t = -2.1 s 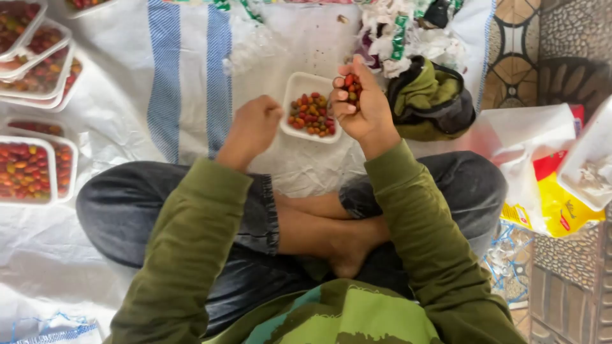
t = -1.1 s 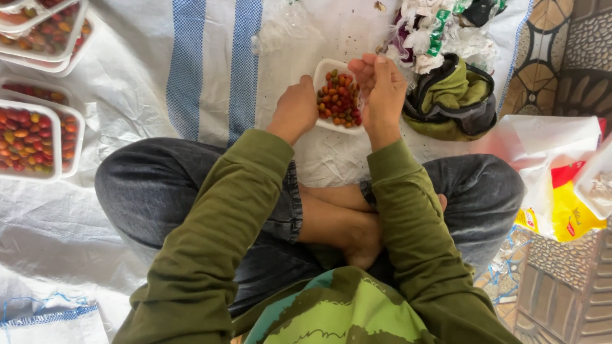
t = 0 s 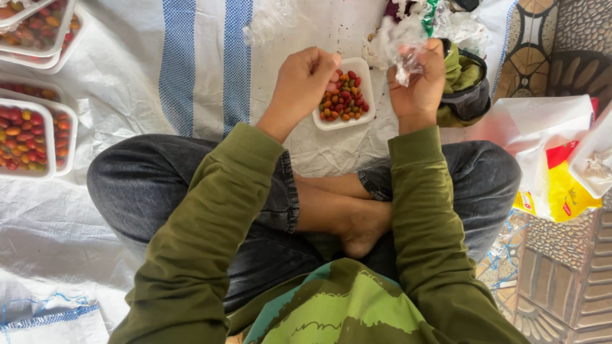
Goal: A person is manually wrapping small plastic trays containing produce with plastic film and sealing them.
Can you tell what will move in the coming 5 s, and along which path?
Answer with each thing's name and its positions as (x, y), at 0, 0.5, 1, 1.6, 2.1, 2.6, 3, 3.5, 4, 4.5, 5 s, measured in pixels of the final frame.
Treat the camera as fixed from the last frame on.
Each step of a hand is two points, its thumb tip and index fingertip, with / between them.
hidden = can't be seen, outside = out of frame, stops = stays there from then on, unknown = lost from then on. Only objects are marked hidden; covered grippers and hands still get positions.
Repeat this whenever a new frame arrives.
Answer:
piece of clear plastic film: (402, 50) (359, 68) (354, 95) (369, 124) (337, 129) (358, 119) (361, 113) (327, 105) (333, 128) (356, 114) (353, 111)
left hand: (338, 57)/(337, 73) (348, 82)/(338, 72) (317, 96)/(313, 97) (348, 126)/(344, 131) (333, 106)/(326, 112) (319, 86)/(319, 99) (341, 101)/(344, 141) (285, 60)/(289, 69) (349, 103)/(348, 112) (345, 119)/(336, 115) (325, 87)/(325, 108)
right hand: (414, 51)/(421, 57) (375, 60)/(379, 58) (399, 77)/(400, 80) (416, 99)/(406, 106) (365, 126)/(367, 127) (400, 103)/(404, 107) (404, 96)/(406, 100) (359, 118)/(361, 114) (355, 114)/(357, 119) (386, 90)/(383, 97) (402, 86)/(400, 98)

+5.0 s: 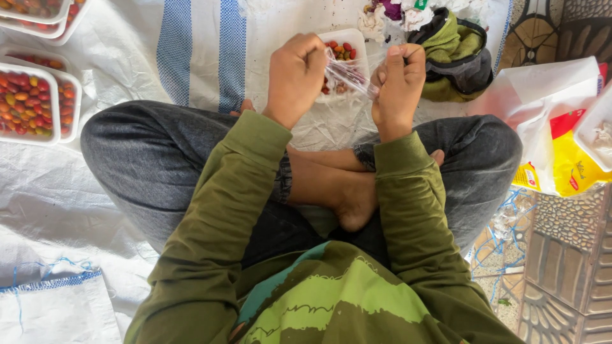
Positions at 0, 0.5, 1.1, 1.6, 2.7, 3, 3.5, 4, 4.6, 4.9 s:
white plastic tray of small red fruits: (337, 65) (337, 65) (337, 65) (337, 65) (337, 65) (337, 65) (336, 63) (336, 62) (334, 56) (340, 50)
piece of clear plastic film: (348, 75) (344, 78) (340, 81) (336, 64) (335, 68) (337, 70) (335, 72) (335, 71) (332, 68) (337, 64)
left hand: (320, 47)/(319, 69) (321, 40)/(332, 37) (323, 72)/(324, 84) (298, 32)/(295, 46) (292, 30)/(296, 40) (293, 35)/(298, 46) (303, 56)/(303, 53) (319, 62)/(312, 66) (311, 47)/(312, 57) (312, 41)/(319, 54)
right hand: (398, 46)/(396, 61) (356, 66)/(346, 91) (374, 57)/(364, 68) (375, 32)/(387, 55) (367, 24)/(375, 42) (371, 22)/(372, 40) (373, 20)/(374, 39) (376, 18)/(376, 40) (354, 21)/(355, 39) (363, 14)/(372, 38)

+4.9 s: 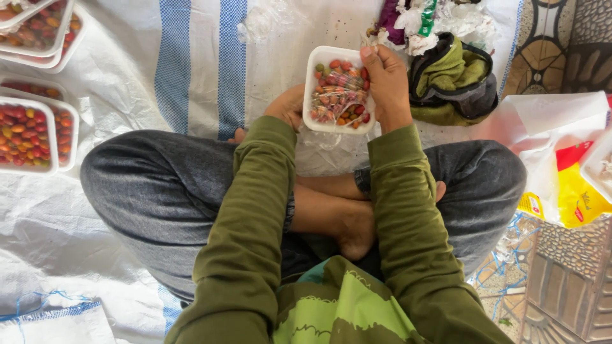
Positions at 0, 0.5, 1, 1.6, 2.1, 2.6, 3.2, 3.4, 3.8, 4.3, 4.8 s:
white plastic tray of small red fruits: (339, 91) (339, 89) (335, 87) (334, 82) (323, 73) (326, 80) (360, 49) (363, 47) (365, 49) (362, 48) (370, 45)
piece of clear plastic film: (338, 94) (336, 93) (335, 89) (336, 85) (320, 78) (322, 83) (354, 53) (356, 52) (356, 57) (353, 57) (357, 51)
left hand: (312, 69)/(319, 83) (286, 37)/(316, 56) (310, 40)/(315, 69) (303, 36)/(307, 65) (290, 24)/(295, 54) (309, 26)/(302, 58) (339, 66)/(338, 68) (337, 61)/(332, 59) (324, 75)/(327, 77) (321, 43)/(306, 60) (308, 40)/(306, 53)
right hand: (364, 47)/(373, 70) (362, 45)/(371, 68) (386, 43)/(379, 54) (391, 51)/(392, 64) (339, 76)/(323, 78) (362, 57)/(331, 62) (403, 50)/(385, 46) (407, 49)/(385, 46) (410, 52)/(387, 47) (408, 51)/(390, 45) (415, 51)/(400, 43)

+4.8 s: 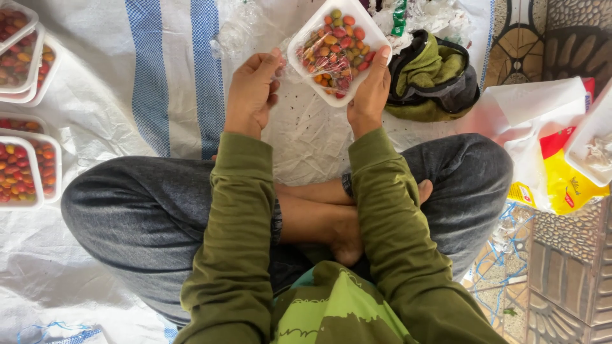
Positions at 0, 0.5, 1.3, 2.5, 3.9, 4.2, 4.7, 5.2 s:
white plastic tray of small red fruits: (338, 51) (334, 54) (333, 58) (298, 94) (323, 66) (326, 61) (344, 48) (340, 45)
piece of clear plastic film: (329, 57) (321, 61) (323, 62) (295, 95) (322, 66) (326, 62) (337, 54) (332, 53)
left hand: (278, 51)/(277, 63) (235, 47)/(251, 60) (250, 42)/(250, 34) (249, 41)/(251, 50) (328, 84)/(323, 77) (324, 80)/(325, 88) (325, 95)/(319, 87) (309, 77)/(309, 93)
right hand: (386, 52)/(373, 44) (381, 52)/(360, 45) (376, 46)/(353, 49) (325, 65)/(307, 78) (365, 46)/(340, 49) (367, 45)/(346, 63) (390, 44)/(380, 44) (385, 47)/(368, 43)

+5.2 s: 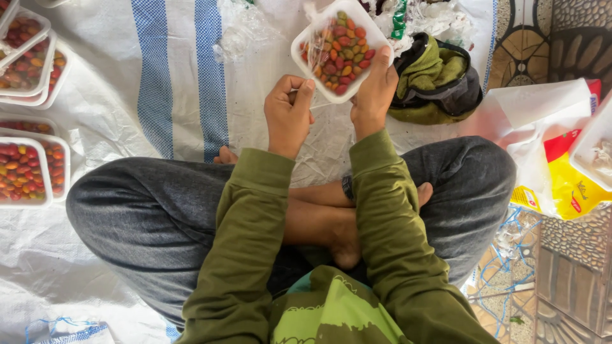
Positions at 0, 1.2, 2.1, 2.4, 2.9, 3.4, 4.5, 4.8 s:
white plastic tray of small red fruits: (341, 50) (330, 50) (310, 65) (306, 71) (313, 74) (304, 87) (299, 109) (303, 110)
piece of clear plastic film: (333, 57) (325, 54) (300, 65) (291, 68) (307, 76) (302, 86) (299, 107) (303, 108)
left hand: (310, 81)/(310, 96) (305, 89)/(302, 80) (251, 39)/(250, 67) (214, 37)/(228, 49) (239, 48)/(243, 47) (275, 58)/(276, 59) (270, 84)/(270, 77) (287, 80)/(291, 82)
right hand: (386, 51)/(370, 47) (370, 54)/(358, 46) (349, 54)/(332, 50) (344, 54)/(327, 58) (348, 57)/(336, 68) (332, 61)/(320, 69) (323, 76)/(308, 80) (329, 71)/(313, 83)

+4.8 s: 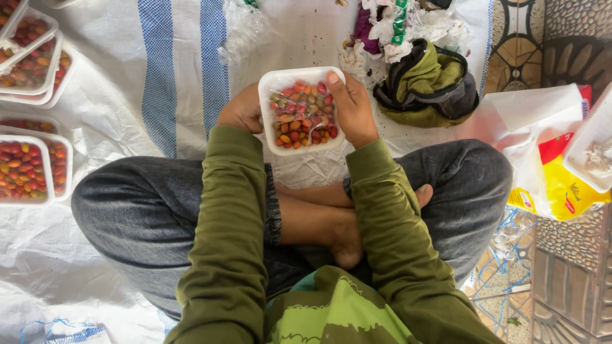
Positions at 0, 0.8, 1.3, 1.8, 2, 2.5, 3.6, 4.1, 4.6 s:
white plastic tray of small red fruits: (303, 111) (328, 72) (313, 104) (314, 88) (316, 88) (318, 79) (340, 71) (308, 97) (321, 84)
piece of clear plastic film: (303, 109) (328, 72) (314, 104) (318, 89) (322, 89) (316, 79) (332, 70) (314, 97) (325, 85)
left hand: (288, 82)/(292, 84) (277, 51)/(310, 51) (290, 60)/(285, 90) (305, 67)/(287, 96) (313, 82)/(305, 96) (282, 61)/(283, 73) (255, 48)/(259, 45) (314, 63)/(314, 55) (259, 66)/(267, 56)
right hand: (329, 73)/(313, 85) (366, 61)/(354, 57) (343, 65)/(323, 58) (344, 64)/(335, 54) (349, 60)/(338, 60) (350, 58)/(341, 54) (377, 52)/(367, 55) (334, 66)/(325, 72) (352, 60)/(343, 66)

